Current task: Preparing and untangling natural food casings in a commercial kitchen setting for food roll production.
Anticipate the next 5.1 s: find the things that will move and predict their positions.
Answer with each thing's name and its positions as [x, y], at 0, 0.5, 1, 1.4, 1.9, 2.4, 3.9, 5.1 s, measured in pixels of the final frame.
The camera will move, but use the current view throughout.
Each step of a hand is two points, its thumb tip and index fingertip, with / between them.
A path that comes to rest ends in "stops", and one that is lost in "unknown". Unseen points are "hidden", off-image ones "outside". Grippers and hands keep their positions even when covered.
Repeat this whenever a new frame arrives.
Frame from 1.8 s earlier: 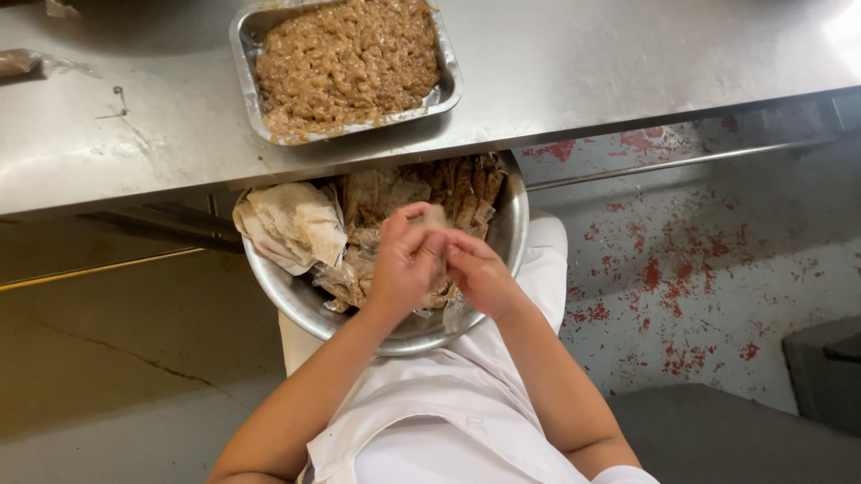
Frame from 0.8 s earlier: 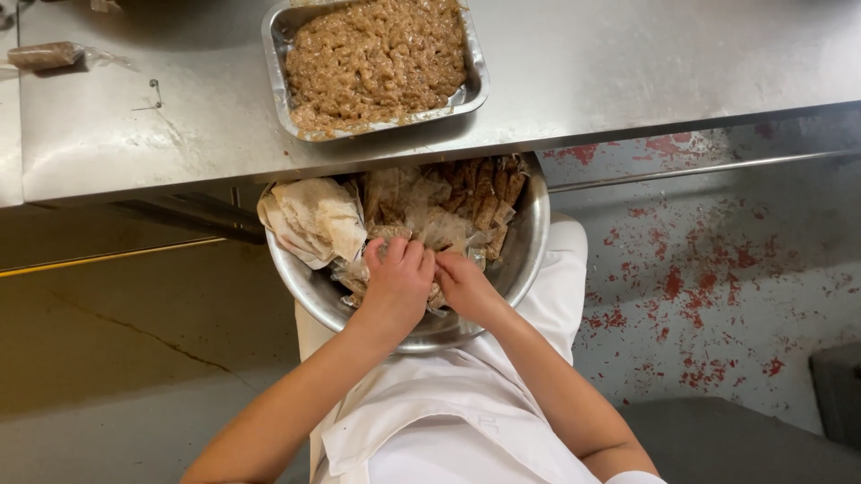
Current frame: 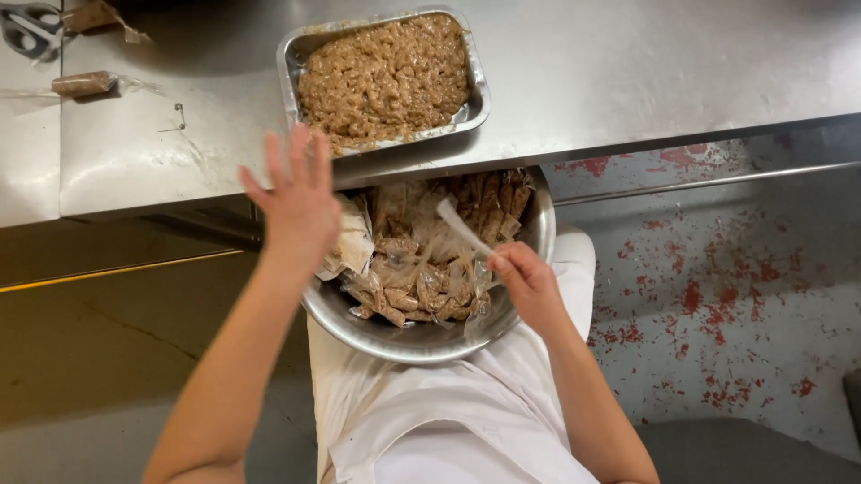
stained white cloth: [350, 242] [350, 242] [350, 242] [350, 242] [350, 242] [320, 232] [343, 256] [343, 256]
meat roll in clear casing: [484, 269] [429, 256] [421, 272] [424, 284] [416, 295] [423, 300] hidden hidden
meat roll in clear casing: hidden hidden hidden hidden hidden hidden [492, 258] [437, 271]
left hand: [312, 202]/[322, 135] [416, 261]/[393, 212] [418, 261]/[424, 261] [418, 277]/[422, 278] [411, 293]/[414, 289] [349, 257]/[343, 244] [491, 246]/[490, 243] [431, 246]/[442, 258]
right hand: [497, 260]/[488, 273] [438, 256]/[442, 266] [424, 269]/[421, 259] [431, 273]/[429, 268] [419, 294]/[417, 288] [420, 276]/[408, 282] [489, 232]/[485, 232] [439, 279]/[436, 291]

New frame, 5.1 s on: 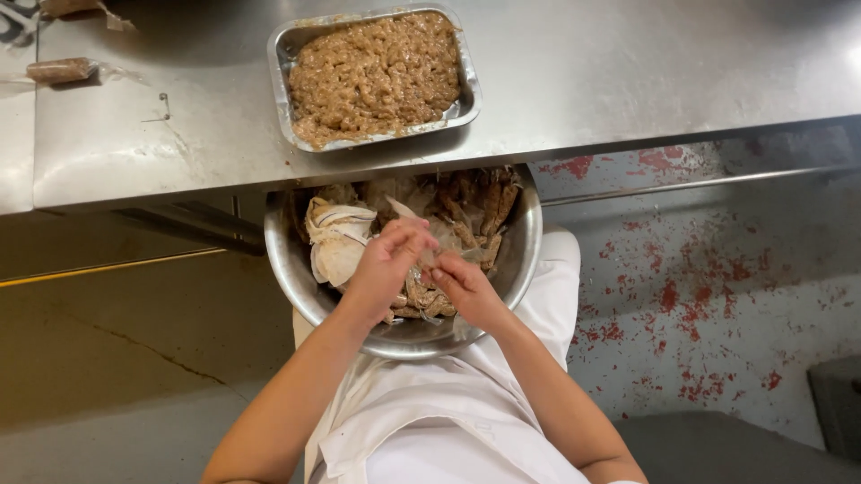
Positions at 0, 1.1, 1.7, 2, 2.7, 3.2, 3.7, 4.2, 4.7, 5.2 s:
stained white cloth: [338, 239] [338, 239] [338, 239] [338, 239] [338, 239] [338, 239] [338, 239] [348, 233] [368, 258] [355, 263]
meat roll in clear casing: [429, 262] [507, 256] [425, 243] [420, 268] [420, 278] [418, 289] [416, 283] [406, 279] [414, 287] [250, 70]
left hand: [424, 235]/[435, 248] [411, 173]/[417, 156] [445, 267]/[453, 280] [410, 244]/[414, 264] [414, 269]/[411, 263] [411, 286]/[416, 280] [404, 272]/[415, 271] [395, 275]/[384, 248] [363, 259]/[370, 263] [267, 61]/[253, 37]
right hand: [431, 270]/[428, 282] [510, 244]/[501, 258] [440, 235]/[435, 233] [419, 263]/[415, 261] [427, 263]/[423, 256] [425, 280]/[415, 267] [420, 271]/[409, 270] [414, 266]/[407, 270] [416, 282]/[412, 294] [496, 211]/[514, 202]

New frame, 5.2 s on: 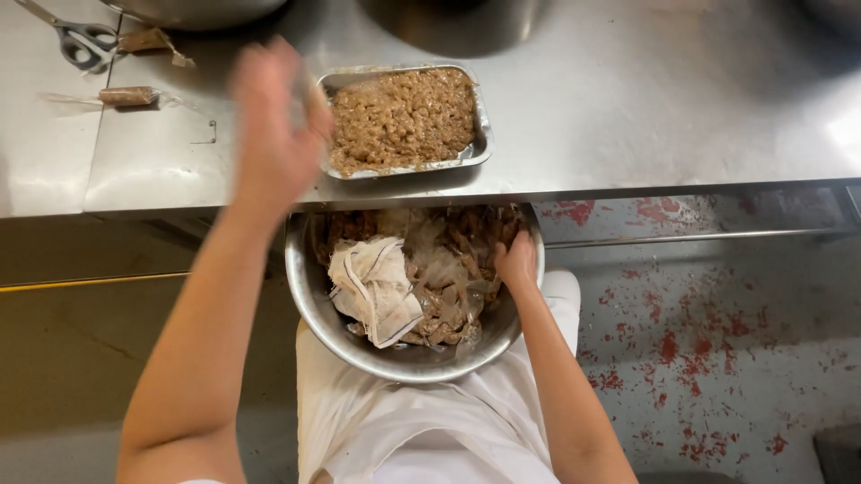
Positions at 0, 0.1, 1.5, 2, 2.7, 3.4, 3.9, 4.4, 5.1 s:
stained white cloth: [374, 286] [374, 286] [374, 286] [374, 286] [374, 286] [374, 286] [374, 286] [374, 286] [384, 271]
meat roll in clear casing: [309, 101] [279, 24] hidden hidden hidden hidden hidden hidden hidden
meat roll in clear casing: hidden hidden [449, 308] [498, 279] [427, 289] [439, 310] [419, 313] [426, 321] [395, 301]
left hand: [324, 94]/[316, 76] [325, 98]/[324, 73] [438, 293]/[453, 271] [416, 209]/[412, 199] [428, 282]/[440, 289] [433, 304]/[434, 302] [410, 313]/[415, 306] [418, 286]/[420, 277] [370, 267]/[374, 272]
right hand: [501, 244]/[518, 237] [493, 247]/[506, 247] [442, 291]/[427, 295] [511, 275]/[498, 288] [422, 276]/[420, 277] [445, 300]/[440, 296] [422, 309]/[428, 299] [422, 296]/[411, 301] [395, 303]/[390, 314]

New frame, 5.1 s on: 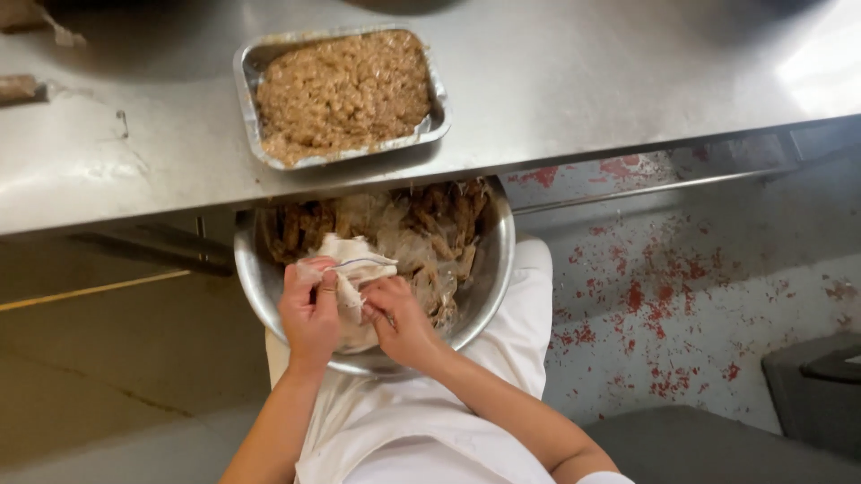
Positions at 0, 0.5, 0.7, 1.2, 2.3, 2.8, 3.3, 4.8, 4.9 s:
stained white cloth: [347, 276] [315, 279] stops
metal safety pin: [122, 125] [122, 125] [122, 125] [122, 125] hidden [266, 244] hidden [173, 158] [173, 158]
meat roll in clear casing: hidden hidden [429, 254] [401, 280] [366, 314] [382, 271] [397, 264] [461, 271] [428, 273]
left hand: [331, 271]/[336, 277] [300, 188]/[300, 154] [351, 210]/[352, 169] [415, 266]/[411, 257] [164, 157]/[144, 149] [294, 224]/[293, 220] [387, 270]/[394, 269] [359, 221]/[347, 177] [406, 282]/[385, 239]
right hand: [364, 305]/[360, 317] [429, 238]/[438, 233] [426, 239]/[423, 245] [413, 285]/[397, 263] [364, 308]/[358, 320] [400, 257]/[393, 257] [403, 252]/[396, 248] [462, 270]/[464, 278] [431, 269]/[433, 281]

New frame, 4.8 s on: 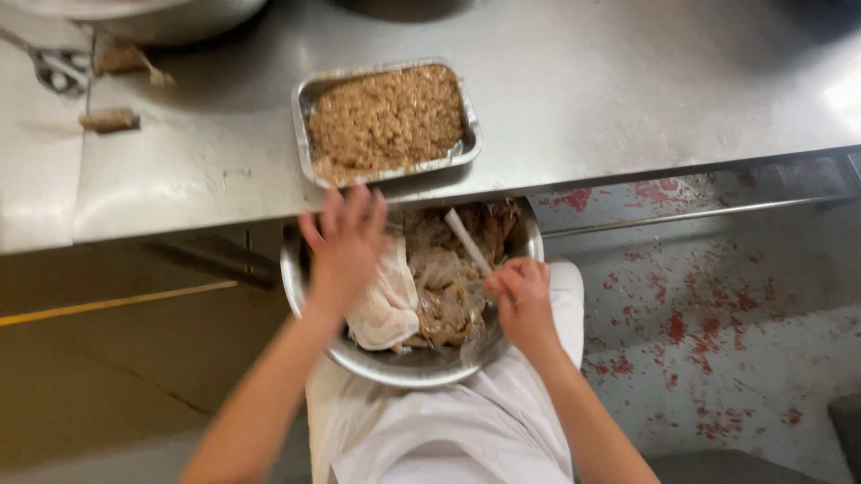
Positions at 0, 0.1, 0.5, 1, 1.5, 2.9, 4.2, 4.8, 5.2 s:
stained white cloth: [385, 298] [385, 298] [385, 298] [385, 298] [385, 298] [360, 269] [340, 283] stops
meat roll in clear casing: [488, 284] [457, 284] [417, 307] [422, 318] [426, 320] [423, 298] hidden hidden hidden
meat roll in clear casing: hidden hidden hidden hidden hidden hidden [457, 323] [448, 317] [484, 294]
left hand: [394, 234]/[383, 194] [436, 292]/[417, 252] [399, 276]/[409, 296] [420, 314]/[420, 314] [426, 321]/[425, 315] [368, 270]/[374, 228] [435, 233]/[442, 255] [438, 298]/[441, 282] [425, 248]/[433, 248]
right hand: [490, 282]/[492, 290] [460, 281]/[462, 292] [429, 282]/[424, 284] [432, 307]/[426, 303] [426, 318]/[424, 316] [431, 284]/[422, 284] [463, 292]/[455, 300] [443, 298]/[443, 310] [497, 295]/[487, 306]

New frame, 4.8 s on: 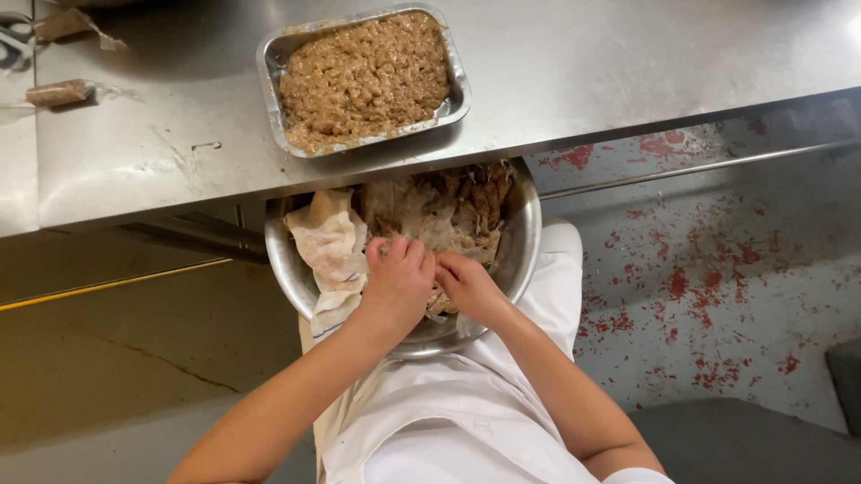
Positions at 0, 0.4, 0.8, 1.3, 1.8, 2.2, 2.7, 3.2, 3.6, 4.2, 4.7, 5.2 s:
metal safety pin: [206, 147] [206, 147] [206, 147] [206, 147] [206, 147] [202, 153] [178, 156] [153, 158] [132, 161] stops
meat roll in clear casing: [437, 286] [473, 262] [481, 250] [398, 244] [413, 262] [413, 267] [395, 249] [409, 255] [414, 268] [406, 274] [400, 289] [412, 288]
left hand: [426, 266]/[429, 250] [408, 214]/[417, 214] [249, 184]/[274, 131] [407, 250]/[417, 267] [352, 228]/[350, 216] [213, 180]/[198, 155] [358, 244]/[375, 241] [206, 152]/[204, 135] [413, 266]/[413, 260] [403, 279]/[399, 279] [397, 285]/[399, 279] [339, 244]/[339, 239]
right hand: [432, 266]/[432, 278] [487, 262]/[477, 274] [484, 244]/[479, 252] [422, 228]/[415, 237] [432, 251]/[426, 249] [433, 254]/[428, 258] [424, 239]/[414, 244] [435, 250]/[428, 252] [419, 262]/[415, 262] [411, 272]/[415, 264] [402, 282]/[396, 278] [412, 266]/[400, 271]

